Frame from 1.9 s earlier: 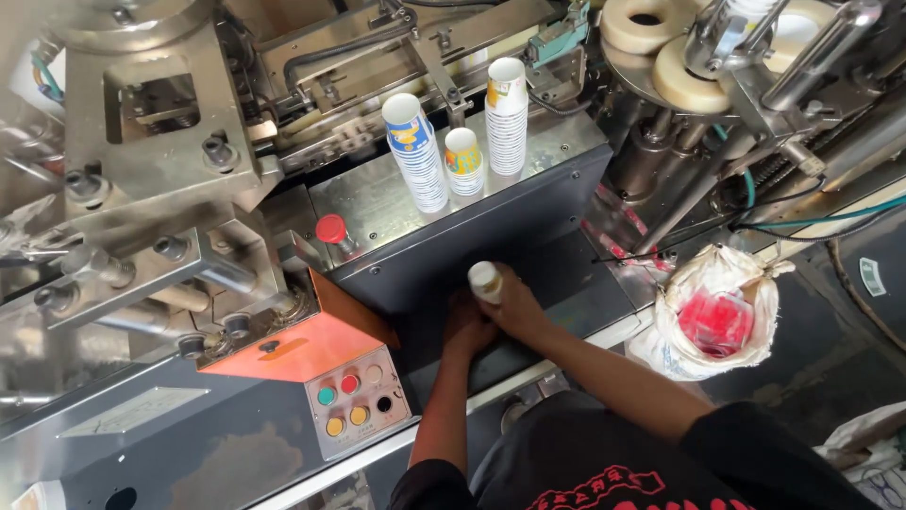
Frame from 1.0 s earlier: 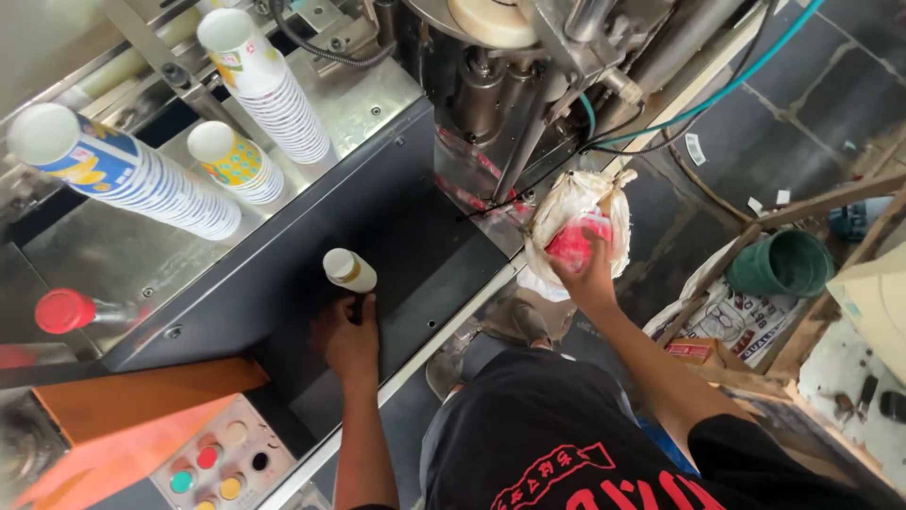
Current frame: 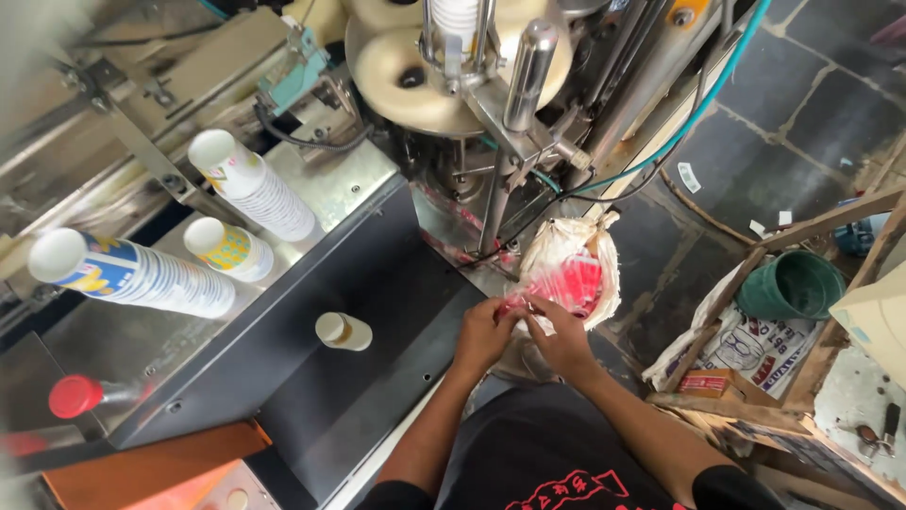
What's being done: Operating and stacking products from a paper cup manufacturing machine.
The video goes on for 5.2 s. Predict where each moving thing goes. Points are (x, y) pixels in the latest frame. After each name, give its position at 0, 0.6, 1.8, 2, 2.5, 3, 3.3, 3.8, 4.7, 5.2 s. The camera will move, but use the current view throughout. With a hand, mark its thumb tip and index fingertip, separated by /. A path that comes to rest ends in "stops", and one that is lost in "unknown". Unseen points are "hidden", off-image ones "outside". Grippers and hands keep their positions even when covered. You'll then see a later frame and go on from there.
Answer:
clear plastic sleeve with red print: (527, 300) (524, 313) (439, 349) (432, 313) (480, 398) (630, 346) (590, 359) (451, 480) (418, 460) (389, 438)
right hand: (524, 325)/(527, 295) (500, 347)/(511, 317) (540, 305)/(547, 285) (538, 304)/(559, 267) (489, 398)/(479, 388) (793, 279)/(780, 266) (777, 263)/(761, 263) (493, 364)/(486, 341) (444, 487)/(443, 489) (356, 369)/(352, 372)

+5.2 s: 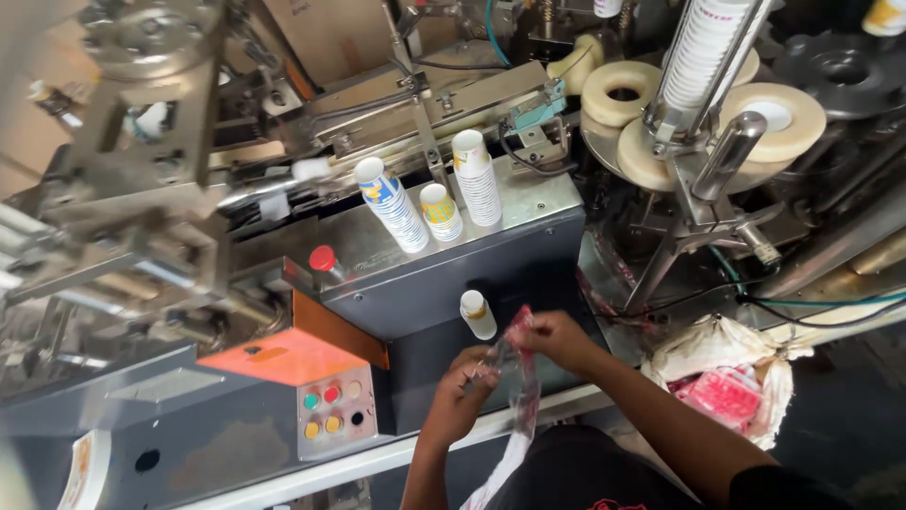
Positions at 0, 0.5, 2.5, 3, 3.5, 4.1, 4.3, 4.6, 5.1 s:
clear plastic sleeve with red print: (520, 404) (460, 366) (459, 380) (440, 363) (442, 363) (447, 382) (449, 386) (474, 406) (504, 408)
tall stack of white printed paper cups: (701, 60) (701, 60) (455, 354) (447, 336) hidden hidden hidden hidden hidden
left hand: (493, 374)/(498, 369) (436, 318)/(449, 316) (463, 356)/(458, 318) (442, 346)/(437, 319) (456, 354)/(447, 339) (446, 349)/(442, 339) (440, 344)/(435, 341) (434, 355)/(424, 359) (452, 359)/(432, 364)
right hand: (515, 337)/(508, 339) (466, 294)/(457, 303) (469, 9)/outside (454, 373)/(455, 326) outside (652, 59)/outside (646, 61)/outside (641, 62)/outside (647, 55)/outside

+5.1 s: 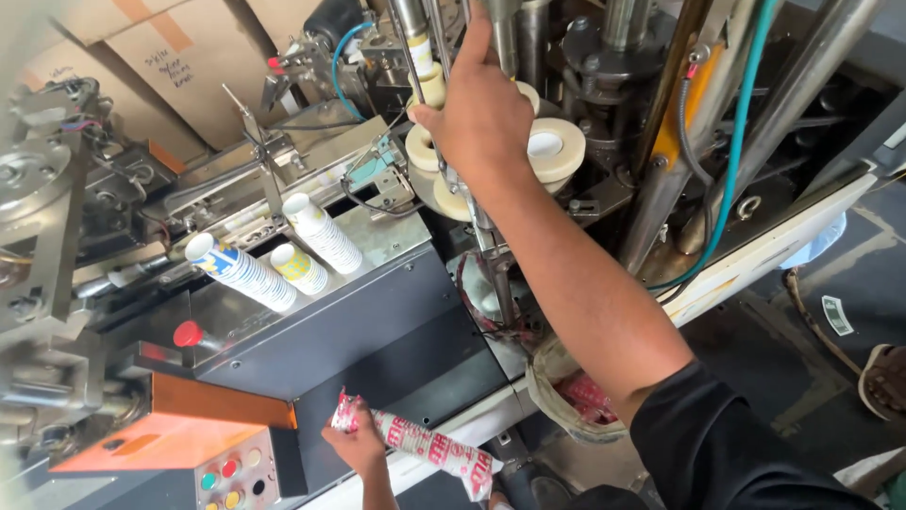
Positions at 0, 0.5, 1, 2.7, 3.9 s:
left hand: (359, 402)/(342, 411) (362, 399)/(347, 410) (361, 401)/(347, 409) (358, 421)/(338, 423) (361, 413)/(340, 420)
right hand: (415, 112)/(483, 6) (418, 112)/(482, 7) (415, 115)/(478, 20) (489, 113)/(508, 108) (458, 121)/(487, 93)

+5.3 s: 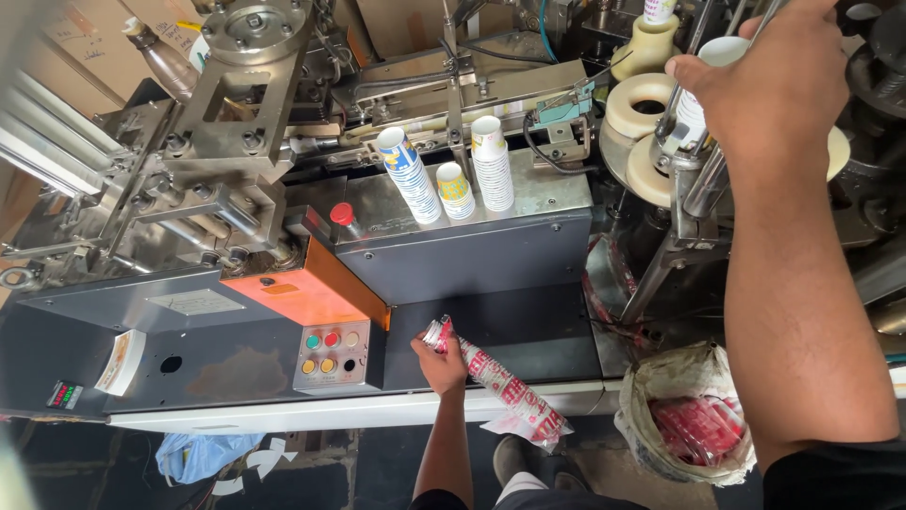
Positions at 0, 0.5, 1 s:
right hand: (683, 69)/(787, 6) (711, 61)/outside (774, 52)/(776, 71)

